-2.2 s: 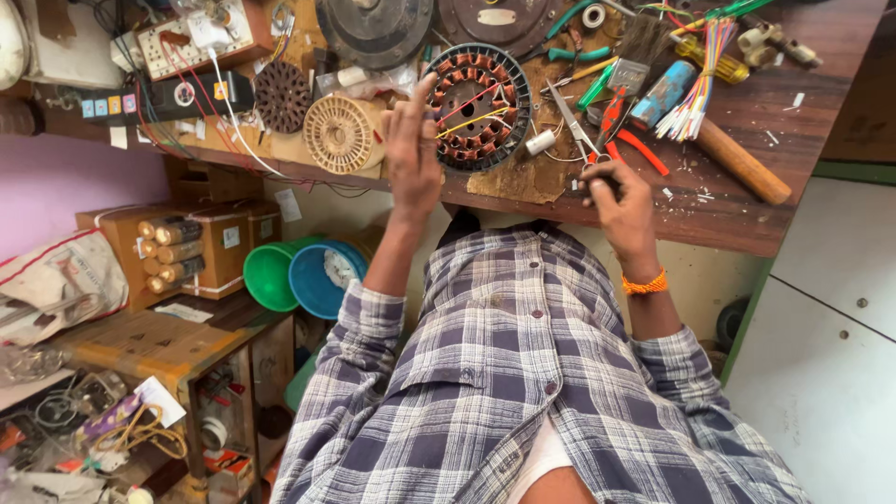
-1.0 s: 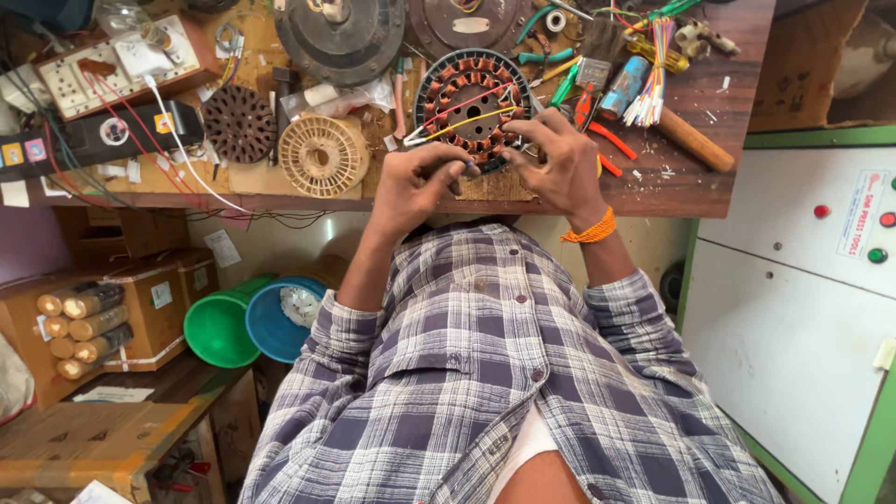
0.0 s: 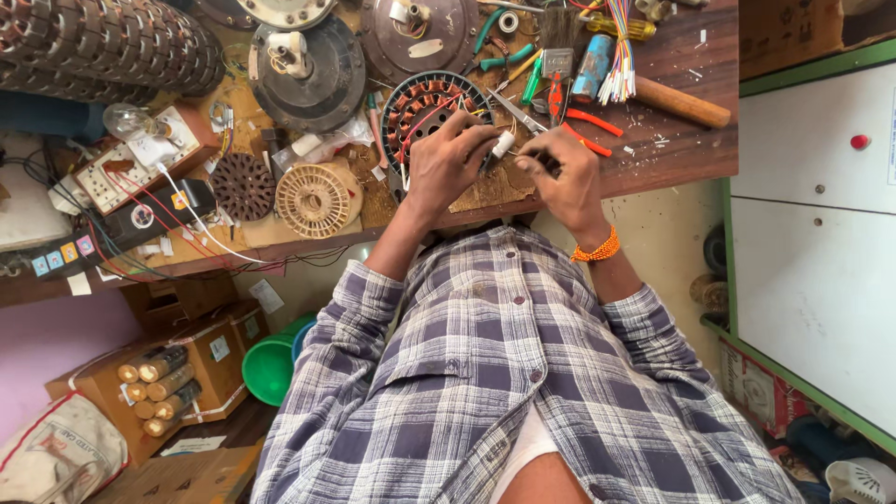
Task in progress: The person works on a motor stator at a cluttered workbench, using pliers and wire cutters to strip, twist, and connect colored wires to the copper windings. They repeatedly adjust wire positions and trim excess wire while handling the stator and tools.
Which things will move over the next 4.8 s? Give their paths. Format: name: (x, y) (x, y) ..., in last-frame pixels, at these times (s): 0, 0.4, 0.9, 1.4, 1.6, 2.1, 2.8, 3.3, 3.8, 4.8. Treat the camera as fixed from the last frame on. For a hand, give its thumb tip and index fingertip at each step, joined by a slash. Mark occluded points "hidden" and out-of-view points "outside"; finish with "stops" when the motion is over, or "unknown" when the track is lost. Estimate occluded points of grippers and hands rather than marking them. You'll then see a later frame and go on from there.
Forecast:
white cylindrical capacitor: (503, 143) (499, 150) (507, 145) (509, 142) (510, 149) hidden hidden (528, 117) (524, 135) (526, 137)
left hand: (494, 142)/(495, 129) (489, 141)/(488, 130) (492, 140)/(490, 129) (480, 128)/(473, 122) (474, 121)/(470, 112) (517, 104)/(507, 86) (528, 107)/(518, 92) (521, 128)/(522, 115) (517, 134)/(516, 124) (517, 139)/(514, 128)
right hand: (516, 161)/(526, 150) (500, 148)/(494, 132) (506, 136)/(508, 128) (546, 134)/(547, 134) (490, 167)/(506, 147) (539, 122)/(535, 111) (551, 98)/(548, 91) (535, 119)/(537, 112) (538, 136)/(546, 132) (530, 129)/(539, 123)

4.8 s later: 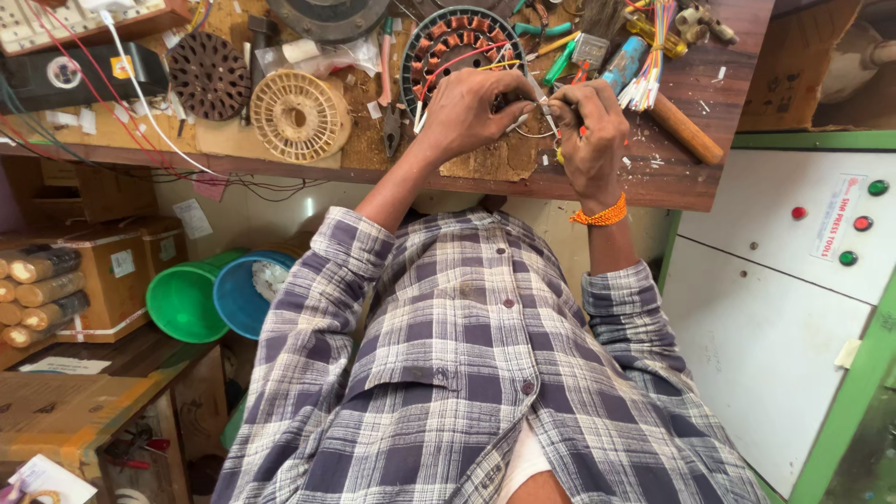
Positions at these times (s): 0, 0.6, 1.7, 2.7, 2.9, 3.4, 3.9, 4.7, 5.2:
left hand: (530, 109)/(531, 96) (531, 109)/(528, 97) (521, 106)/(522, 93) (517, 103)/(516, 89) (522, 103)/(519, 89) (528, 93)/(525, 82) (525, 98)/(516, 93) (522, 96)/(510, 89) (524, 95)/(511, 87)
right hand: (548, 103)/(559, 99) (549, 102)/(554, 99) (535, 96)/(539, 90) (534, 88)/(539, 83) (536, 88)/(539, 83) (559, 88)/(537, 88) (542, 88)/(534, 86) (538, 86)/(530, 86) (536, 81)/(531, 80)

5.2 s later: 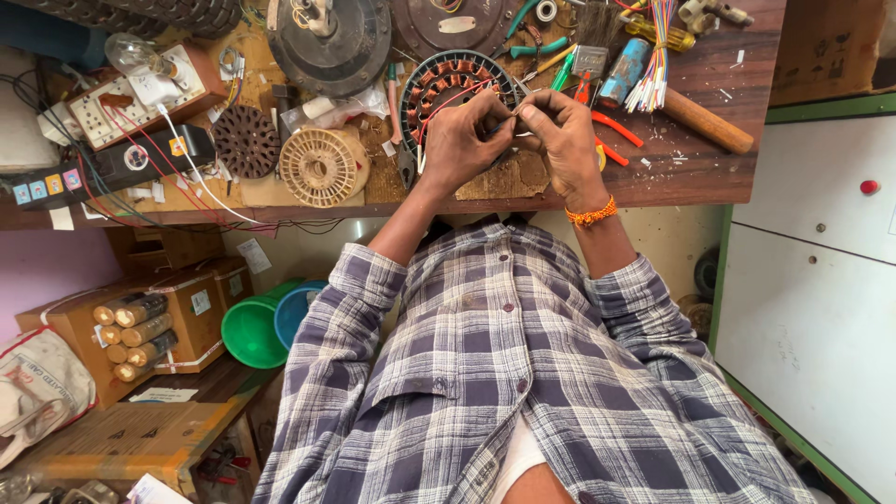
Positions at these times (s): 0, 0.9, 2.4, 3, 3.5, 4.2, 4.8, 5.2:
left hand: (515, 123)/(502, 118) (516, 121)/(502, 117) (521, 121)/(515, 114) (521, 123)/(513, 115) (523, 120)/(515, 113) (522, 118)/(514, 112) (519, 121)/(520, 113) (518, 136)/(514, 124)
right hand: (526, 108)/(522, 107) (529, 111)/(525, 110) (532, 119)/(534, 118) (526, 118)/(533, 111) (529, 125)/(534, 111) (531, 118)/(533, 109) (525, 127)/(530, 115) (545, 113)/(539, 136)

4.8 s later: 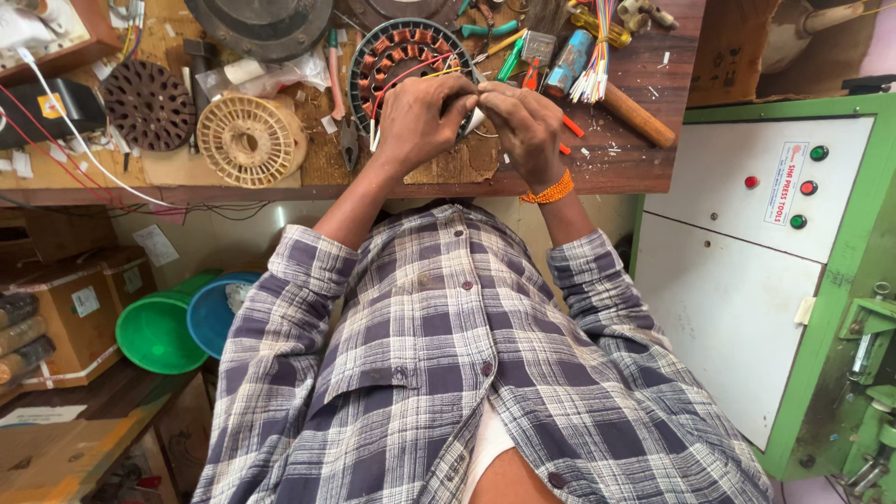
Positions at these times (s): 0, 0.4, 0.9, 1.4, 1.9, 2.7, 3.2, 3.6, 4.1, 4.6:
right hand: (479, 105)/(486, 92) (497, 93)/(490, 117) (484, 100)/(488, 89) (487, 99)/(487, 82) (482, 93)/(484, 90) (485, 102)/(479, 85) (480, 93)/(477, 102) (485, 96)/(486, 82) (478, 99)/(481, 86) (488, 107)/(487, 93)

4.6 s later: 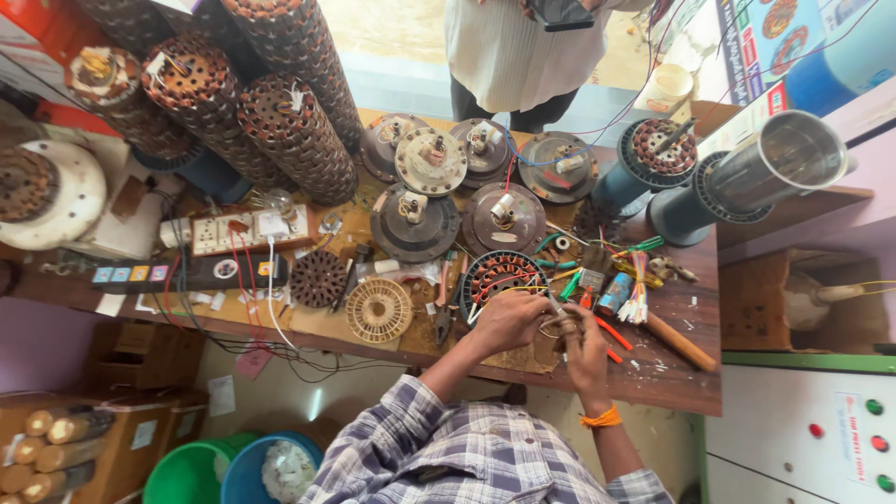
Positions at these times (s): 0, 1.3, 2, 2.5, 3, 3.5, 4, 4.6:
metal scissors: (575, 298) (575, 298) (581, 321) (563, 323) (606, 355) (563, 343) (560, 341) (564, 329)
left hand: (545, 321)/(549, 311) (535, 332)/(538, 323) (539, 332)/(539, 323) (541, 325)/(541, 315) (550, 321)/(548, 310) (537, 330)/(541, 318) (532, 330)/(536, 315) (535, 300)/(537, 285)
right hand: (565, 322)/(563, 312) (540, 335)/(550, 324) (588, 339)/(585, 346) (582, 343)/(578, 318) (591, 372)/(590, 358) (529, 396)/(546, 360) (537, 390)/(551, 365) (540, 369)/(553, 326)

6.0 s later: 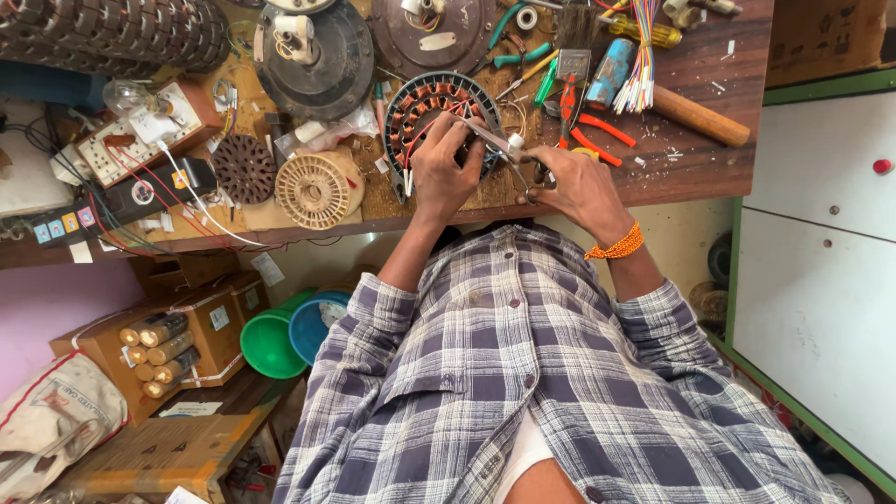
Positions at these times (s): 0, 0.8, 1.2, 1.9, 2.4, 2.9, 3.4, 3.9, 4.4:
metal scissors: (505, 150) (497, 121) (485, 118) (491, 119) (534, 110) (514, 126) (440, 185) hidden hidden
colored lead wires with white sleeves: (417, 139) (417, 139) (417, 139) (417, 139) (417, 139) (417, 139) (368, 164) (278, 180) (279, 156)
left hand: (482, 139)/(479, 123) (467, 103)/(462, 88) (456, 111)/(451, 102) (458, 107)/(454, 97) (451, 93)/(445, 86) (387, 145)/(373, 117) (403, 184)/(392, 167) (343, 154)/(327, 139) (343, 140)/(334, 129)
right hand: (523, 198)/(524, 157) (515, 179)/(514, 121) (504, 172)/(510, 130) (513, 160)/(515, 126) (540, 153)/(555, 110) (522, 144)/(526, 126) (431, 170)/(419, 157) (358, 150)/(347, 140) (356, 145)/(352, 132)

